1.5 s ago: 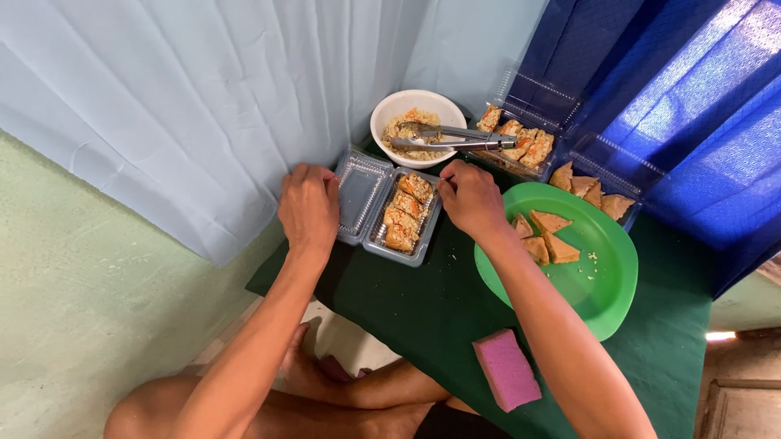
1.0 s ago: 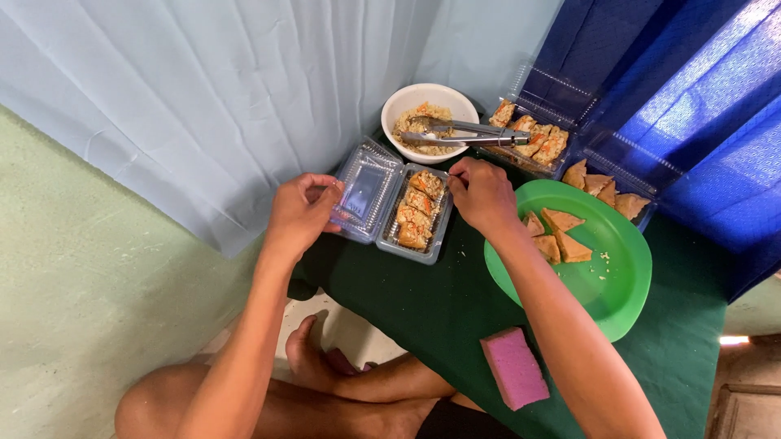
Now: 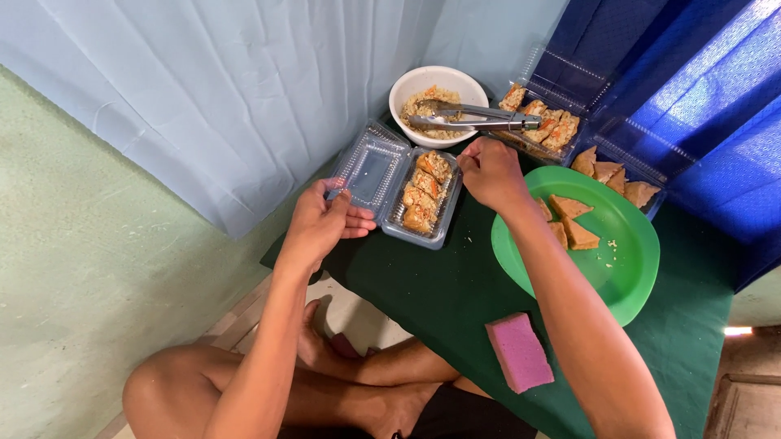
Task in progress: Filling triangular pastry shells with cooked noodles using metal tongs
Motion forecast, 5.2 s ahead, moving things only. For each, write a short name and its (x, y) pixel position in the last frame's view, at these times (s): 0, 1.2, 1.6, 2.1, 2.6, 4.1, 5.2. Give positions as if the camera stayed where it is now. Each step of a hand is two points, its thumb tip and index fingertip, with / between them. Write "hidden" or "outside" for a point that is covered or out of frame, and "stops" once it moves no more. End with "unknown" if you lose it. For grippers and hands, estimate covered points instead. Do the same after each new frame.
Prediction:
clear clamshell box of filled pastries: (403, 187) (409, 185) (426, 184) (574, 165) (674, 165) (642, 161) (651, 157)
left hand: (340, 191)/(342, 186) (359, 189)/(364, 194) (372, 175)/(376, 181) (526, 126)/(520, 136) (651, 104)/(633, 114) (585, 159)/(584, 151) (534, 182)/(523, 184)
right hand: (466, 161)/(463, 163) (463, 162)/(464, 165) (497, 182)/(502, 168) (654, 176)/(622, 177) (740, 186)/(705, 189) (683, 182)/(670, 179) (666, 232)/(657, 228)

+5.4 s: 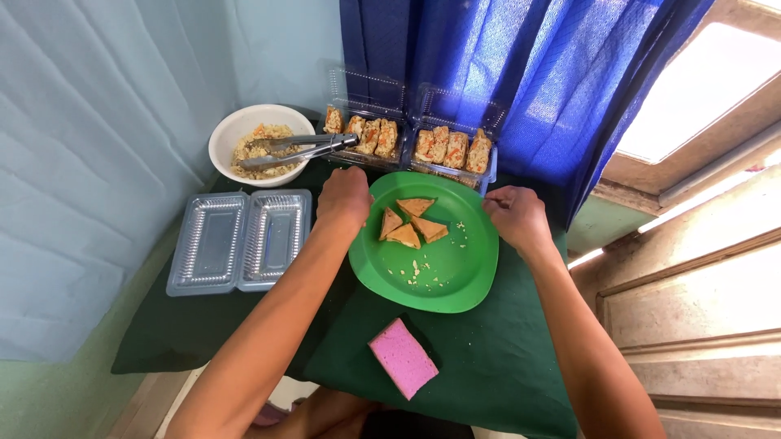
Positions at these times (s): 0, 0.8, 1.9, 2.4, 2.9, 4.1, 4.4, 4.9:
left hand: (366, 198)/(358, 203) (383, 176)/(387, 165) (388, 250)/(389, 228) (374, 247)/(378, 245) (352, 268)/(338, 297) (316, 255)/(318, 295) (298, 256)/(304, 304) (322, 249)/(317, 300)
right hand: (491, 205)/(489, 199) (497, 172)/(500, 171) (424, 227)/(417, 207) (400, 231)/(397, 230) (374, 227)/(394, 243) (394, 209)/(385, 214) (420, 205)/(417, 218) (460, 239)/(444, 233)

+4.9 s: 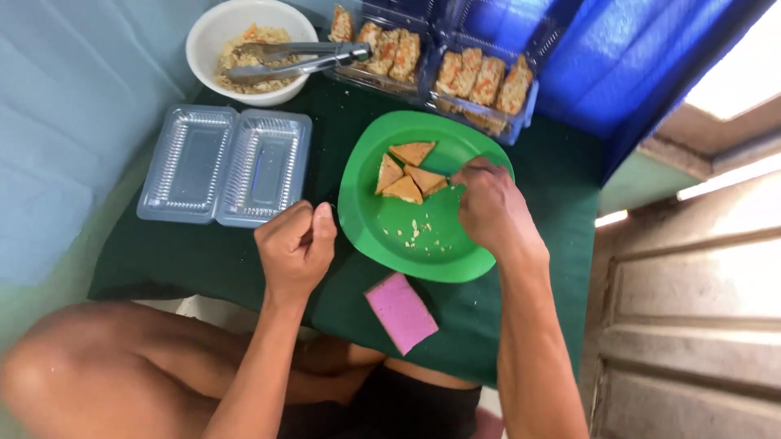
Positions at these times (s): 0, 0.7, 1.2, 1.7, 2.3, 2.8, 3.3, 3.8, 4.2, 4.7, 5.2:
left hand: (320, 197)/(309, 254) (348, 222)/(358, 203) (347, 229)/(358, 226) (338, 217)/(360, 204) (295, 213)/(303, 201) (176, 74)/(182, 57) (187, 52)/(194, 83) (265, 114)/(277, 122) (356, 166)/(350, 118) (385, 180)/(363, 132) (351, 126)/(363, 99)
right hand: (472, 197)/(455, 187) (405, 249)/(386, 253) (391, 271)/(384, 265) (381, 265)/(368, 257) (367, 189)/(360, 173) (254, 43)/(241, 30) (235, 33)/(213, 21) (311, 107)/(300, 102) (373, 141)/(353, 125) (345, 134)/(333, 105) (369, 145)/(344, 154)

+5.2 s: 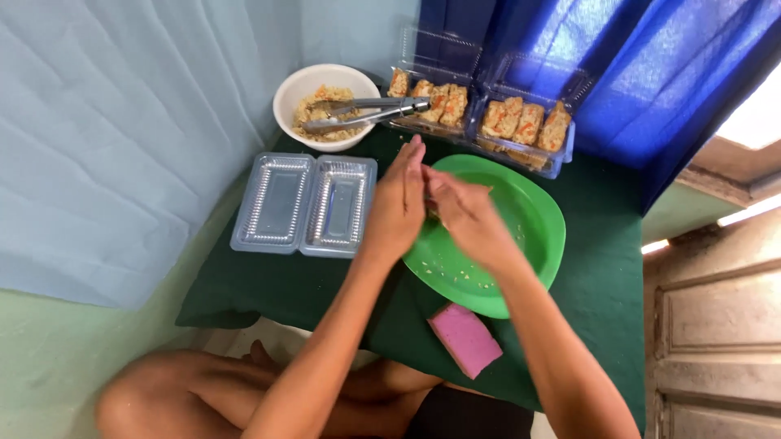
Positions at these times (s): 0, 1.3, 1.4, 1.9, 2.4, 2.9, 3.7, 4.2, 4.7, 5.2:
metal tongs: (366, 112) (366, 112) (366, 112) (349, 70) (349, 85) (318, 104) (319, 86) (327, 74) (319, 91) (332, 87)
left hand: (417, 167)/(426, 145) (297, 124)/(277, 107) (288, 119)/(266, 113) (277, 124)/(280, 117) (273, 128)/(271, 113) stops
right hand: (435, 181)/(412, 190) (414, 140)/(419, 87) (397, 134)/(393, 84) (353, 74)/(369, 62) (363, 82)/(378, 88) (322, 112)/(326, 102) (329, 95)/(330, 79) (339, 82)/(348, 72) (333, 97)/(330, 87) (349, 93)/(350, 81)

